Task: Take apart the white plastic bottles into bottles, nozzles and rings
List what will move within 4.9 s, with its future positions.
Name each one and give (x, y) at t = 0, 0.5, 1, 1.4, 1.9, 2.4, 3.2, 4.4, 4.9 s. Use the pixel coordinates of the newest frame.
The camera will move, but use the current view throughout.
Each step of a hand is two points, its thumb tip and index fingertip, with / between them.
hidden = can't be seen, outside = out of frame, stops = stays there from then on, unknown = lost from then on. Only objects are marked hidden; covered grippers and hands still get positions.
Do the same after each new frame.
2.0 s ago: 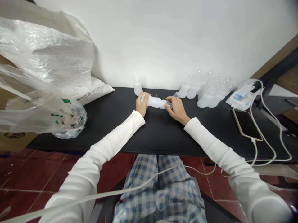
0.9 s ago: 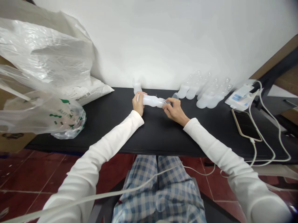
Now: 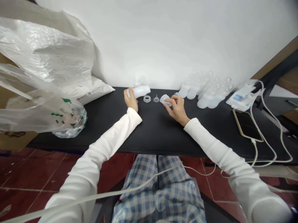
white plastic bottle body: (132, 91) (125, 87) (128, 89) (132, 89) stops
clear bottle cap with white ring and nozzle: (166, 100) (167, 100) (167, 100) (167, 100) (167, 100) (168, 100) (165, 104) (159, 105) (168, 103)
right hand: (165, 104)/(164, 100) (166, 103)/(167, 97) (165, 104)/(166, 97) (165, 104)/(166, 98) (165, 104)/(167, 98) (164, 104)/(167, 98) (165, 104)/(165, 102) (160, 108)/(159, 104) (171, 98)/(170, 102)

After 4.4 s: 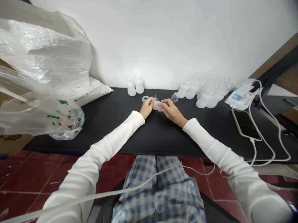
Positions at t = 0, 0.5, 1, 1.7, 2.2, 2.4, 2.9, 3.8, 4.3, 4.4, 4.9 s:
clear bottle cap with white ring and nozzle: (158, 105) (167, 103) (165, 102) (164, 101) (162, 102) (162, 102) (164, 101) (164, 103) (161, 105) (162, 104) (167, 102)
left hand: (157, 97)/(154, 104) (166, 107)/(165, 107) (162, 102)/(159, 106) (160, 100)/(156, 105) (158, 99)/(154, 105) (158, 98)/(154, 105) (160, 100)/(158, 104) (161, 102)/(158, 106) (158, 101)/(155, 106) (158, 100)/(154, 106) (166, 107)/(164, 106)
right hand: (159, 109)/(158, 104) (169, 98)/(169, 103) (164, 102)/(166, 103) (162, 105)/(163, 99) (161, 107)/(161, 98) (161, 108)/(160, 98) (165, 103)/(164, 97) (163, 103)/(165, 104) (159, 109)/(160, 101) (159, 110)/(160, 101) (170, 98)/(169, 105)

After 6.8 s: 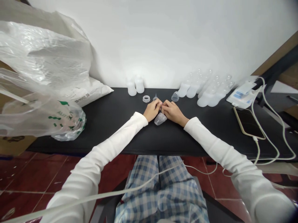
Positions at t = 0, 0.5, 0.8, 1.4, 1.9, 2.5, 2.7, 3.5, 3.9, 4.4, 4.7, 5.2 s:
clear bottle cap with white ring and nozzle: (160, 119) (160, 121) (161, 110) (168, 100) (166, 99) (166, 101) (165, 101) (165, 101) (164, 102) (161, 104) (165, 101) (167, 103)
left hand: (161, 102)/(160, 107) (158, 100)/(158, 105) (156, 97)/(156, 103) (165, 104)/(164, 105) (165, 104)/(163, 103) (161, 101)/(160, 103) (162, 100)/(159, 104) (163, 104)/(161, 106) (161, 101)/(157, 105) (159, 98)/(154, 104) (162, 100)/(159, 105) (167, 105)/(163, 108)
right hand: (163, 109)/(162, 113) (156, 123)/(155, 116) (157, 114)/(158, 107) (164, 101)/(168, 96) (166, 100)/(170, 98) (166, 100)/(169, 102) (166, 100)/(168, 103) (167, 99)/(167, 102) (161, 105)/(164, 102) (163, 107)/(158, 105) (165, 102)/(164, 99) (169, 98)/(172, 106)

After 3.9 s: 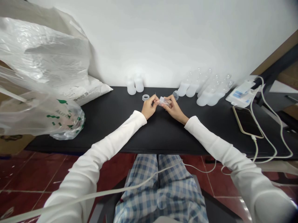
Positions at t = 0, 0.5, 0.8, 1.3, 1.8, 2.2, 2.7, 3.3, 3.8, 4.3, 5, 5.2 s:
left hand: (161, 100)/(157, 104) (159, 97)/(154, 104) (162, 99)/(160, 104) (167, 104)/(163, 107) (164, 101)/(159, 105) (162, 98)/(157, 105) (168, 107)/(167, 106) (163, 100)/(160, 104) (161, 99)/(156, 104) (159, 96)/(155, 103) stops
right hand: (161, 104)/(164, 101) (164, 106)/(158, 104) (165, 101)/(164, 98) (170, 98)/(172, 105) (164, 102)/(168, 105) (162, 104)/(165, 105) (173, 94)/(172, 103) (164, 100)/(166, 102) (160, 106)/(162, 100) (161, 106)/(160, 100) (161, 105)/(163, 101) (161, 105)/(165, 101)

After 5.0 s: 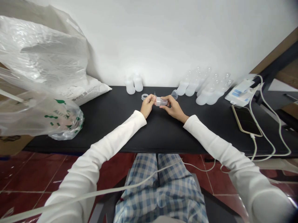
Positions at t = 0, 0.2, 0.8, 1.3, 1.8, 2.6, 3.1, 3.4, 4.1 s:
clear bottle cap with white ring and nozzle: (161, 102) (163, 101) (165, 99) (165, 99) (161, 101) (165, 100) (163, 101) (160, 102) (167, 102)
left hand: (157, 95)/(155, 102) (158, 96)/(157, 102) (164, 102)/(160, 106) (161, 99)/(157, 104) (158, 98)/(154, 103) (165, 102)/(162, 103) (160, 98)/(156, 104) (157, 96)/(153, 104) (169, 108)/(164, 108)
right hand: (160, 105)/(162, 100) (161, 104)/(164, 100) (167, 97)/(167, 102) (161, 103)/(163, 97) (163, 105)/(159, 101) (168, 97)/(167, 100) (161, 103)/(164, 101) (160, 107)/(158, 102) (170, 95)/(171, 102)

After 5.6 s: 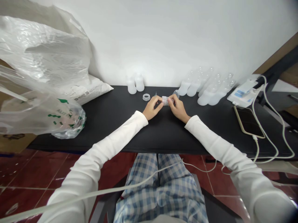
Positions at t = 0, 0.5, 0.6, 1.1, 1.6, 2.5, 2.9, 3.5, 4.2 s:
left hand: (165, 103)/(163, 104) (165, 108)/(165, 107) (165, 107)/(165, 106) (164, 105)/(163, 108) (165, 106)/(163, 108) (158, 101)/(154, 103) (160, 98)/(157, 104) (163, 101)/(160, 103) (162, 98)/(159, 102)
right hand: (167, 99)/(169, 102) (170, 96)/(171, 102) (171, 96)/(171, 102) (169, 98)/(170, 104) (169, 98)/(170, 105) (164, 105)/(159, 105) (162, 108)/(161, 104) (165, 101)/(165, 100) (166, 99)/(165, 101)

